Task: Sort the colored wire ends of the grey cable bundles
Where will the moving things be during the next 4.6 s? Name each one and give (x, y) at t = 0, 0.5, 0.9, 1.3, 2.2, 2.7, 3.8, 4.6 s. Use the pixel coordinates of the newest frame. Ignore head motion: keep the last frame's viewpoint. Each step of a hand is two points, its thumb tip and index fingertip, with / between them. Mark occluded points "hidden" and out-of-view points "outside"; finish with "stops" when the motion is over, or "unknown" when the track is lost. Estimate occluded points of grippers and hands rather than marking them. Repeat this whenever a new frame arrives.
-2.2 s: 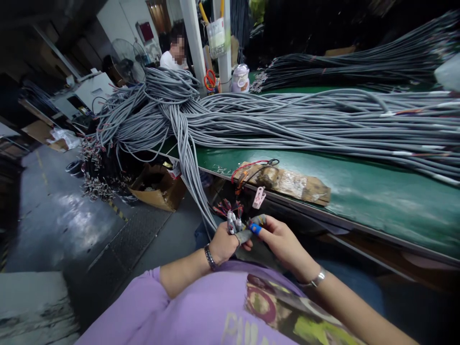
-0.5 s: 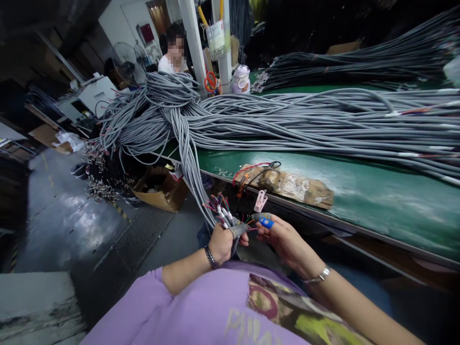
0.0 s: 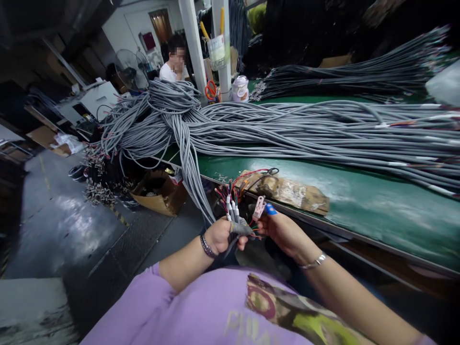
grey cable bundle with colored wire ends: (233, 212) (241, 209) (240, 208) (236, 215) (235, 216) (233, 211) (235, 210) (233, 224)
left hand: (250, 230)/(247, 231) (256, 228)/(254, 226) (257, 229)/(252, 228) (261, 228)/(252, 235) (259, 227)/(252, 233) (255, 223)/(251, 227) (254, 225)/(252, 228) (258, 235)/(252, 246)
right hand: (267, 206)/(257, 215) (267, 196)/(256, 208) (269, 197)/(255, 207) (264, 202)/(257, 209) (270, 196)/(256, 206) (267, 201)/(256, 210) (269, 198)/(256, 203) (253, 232)/(257, 235)

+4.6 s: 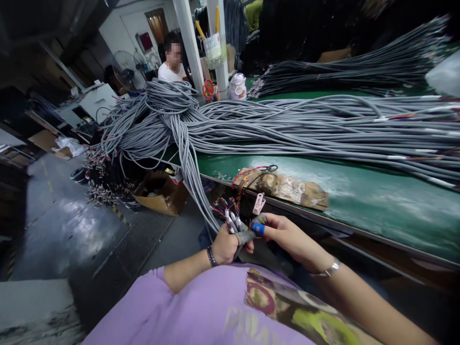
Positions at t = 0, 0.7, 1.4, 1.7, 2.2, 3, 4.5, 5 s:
grey cable bundle with colored wire ends: (233, 221) (228, 217) (237, 208) (237, 209) (231, 216) (231, 219) (240, 214) (244, 221)
left hand: (257, 232)/(252, 243) (251, 223)/(244, 233) (259, 217)/(250, 225) (260, 218)/(251, 227) (254, 221)/(248, 231) (254, 222)/(248, 235) (262, 217)/(257, 230) (267, 232)/(259, 245)
right hand: (252, 229)/(257, 232) (259, 217)/(260, 226) (268, 192)/(254, 205) (267, 192)/(255, 205) (264, 196)/(254, 204) (262, 212)/(257, 221) unknown

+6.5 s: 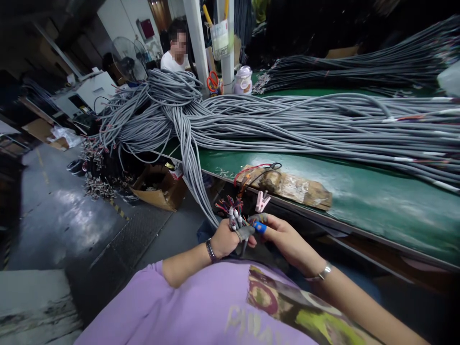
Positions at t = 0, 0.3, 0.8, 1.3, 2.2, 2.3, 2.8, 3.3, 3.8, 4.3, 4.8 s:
grey cable bundle with colored wire ends: (235, 219) (240, 222) (235, 219) (241, 222) (234, 219) (234, 219) (235, 219) (230, 218) (231, 219) (229, 216) (237, 207)
left hand: (256, 227)/(254, 241) (264, 235)/(257, 243) (254, 225)/(253, 237) (264, 235)/(257, 241) (254, 226)/(253, 239) (253, 225)/(253, 236) (256, 225)/(254, 238) (250, 221)/(250, 235) (252, 221)/(251, 233) (248, 217)/(248, 233) (262, 216)/(260, 226)
right hand: (254, 225)/(252, 228) (252, 226)/(253, 231) (257, 221)/(260, 227) (248, 225)/(255, 229) (250, 220)/(254, 226) (250, 219)/(255, 226) (252, 215)/(255, 225) (253, 222)/(257, 227) (251, 219)/(255, 223) (250, 220)/(255, 224) (272, 194)/(260, 207)

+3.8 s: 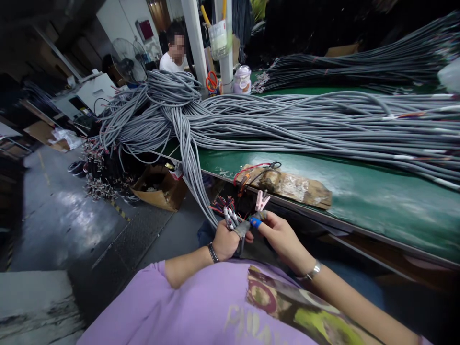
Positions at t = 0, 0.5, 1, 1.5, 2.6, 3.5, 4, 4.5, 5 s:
grey cable bundle with colored wire ends: (231, 218) (228, 216) (237, 207) (239, 207) (235, 207) (232, 209) (236, 210) (231, 210) (235, 211)
left hand: (251, 221)/(251, 232) (247, 217)/(247, 232) (261, 216)/(259, 226) (263, 213)/(263, 224) (259, 213)/(260, 224) (257, 214)/(258, 226) (260, 215)/(259, 227) (256, 212)/(256, 224) (258, 212)/(259, 228)
right hand: (250, 219)/(255, 223) (249, 219)/(255, 224) (271, 194)/(259, 207) (268, 190)/(252, 204) (267, 191)/(257, 197) (267, 191)/(255, 199) (271, 190)/(259, 200) (270, 194)/(257, 204) (268, 193)/(251, 203)

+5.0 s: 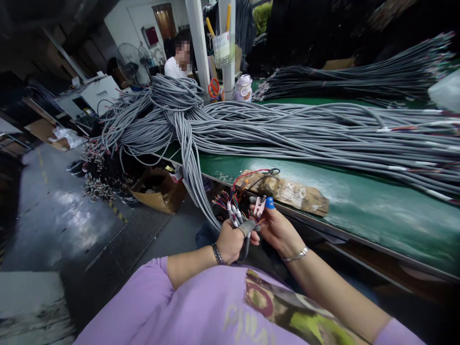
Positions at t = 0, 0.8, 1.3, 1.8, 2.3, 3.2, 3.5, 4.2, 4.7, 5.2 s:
grey cable bundle with colored wire ends: (234, 216) (240, 226) (232, 217) (238, 214) (236, 218) (237, 222) (237, 222) (239, 209) (243, 209) (236, 219)
left hand: (257, 217)/(257, 233) (262, 235)/(256, 248) (255, 222)/(256, 232) (262, 219)/(260, 231) (259, 225)/(256, 233) (259, 230)/(256, 242) (259, 229)/(255, 241) (262, 222)/(259, 231) (264, 221)/(260, 232) (259, 226)/(257, 236)
right hand: (267, 198)/(250, 208) (253, 228)/(255, 234) (271, 204)/(257, 213) (267, 196)/(258, 206) (270, 203)/(255, 215) (255, 226)/(251, 227) (253, 222)/(256, 229) (266, 203)/(259, 215) (268, 196)/(256, 206) (265, 198)/(256, 206)

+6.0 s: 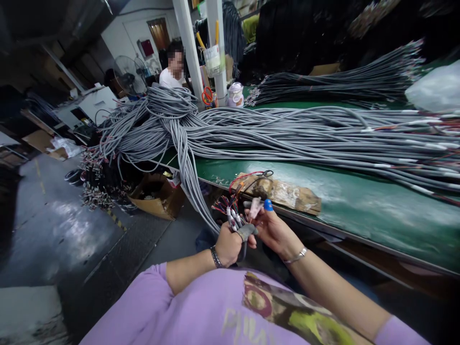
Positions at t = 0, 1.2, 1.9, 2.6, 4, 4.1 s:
grey cable bundle with colored wire ends: (234, 219) (224, 223) (229, 223) (228, 224) (249, 243) (247, 242)
left hand: (255, 222)/(255, 234) (249, 228)/(249, 226) (252, 231)/(252, 228) (249, 233)/(245, 221) (265, 260)/(262, 249) (263, 259)/(263, 249)
right hand: (266, 200)/(252, 210) (261, 204)/(254, 215) (266, 199)/(252, 209) (266, 214)/(261, 222) (251, 253)/(251, 246) (256, 251)/(256, 244)

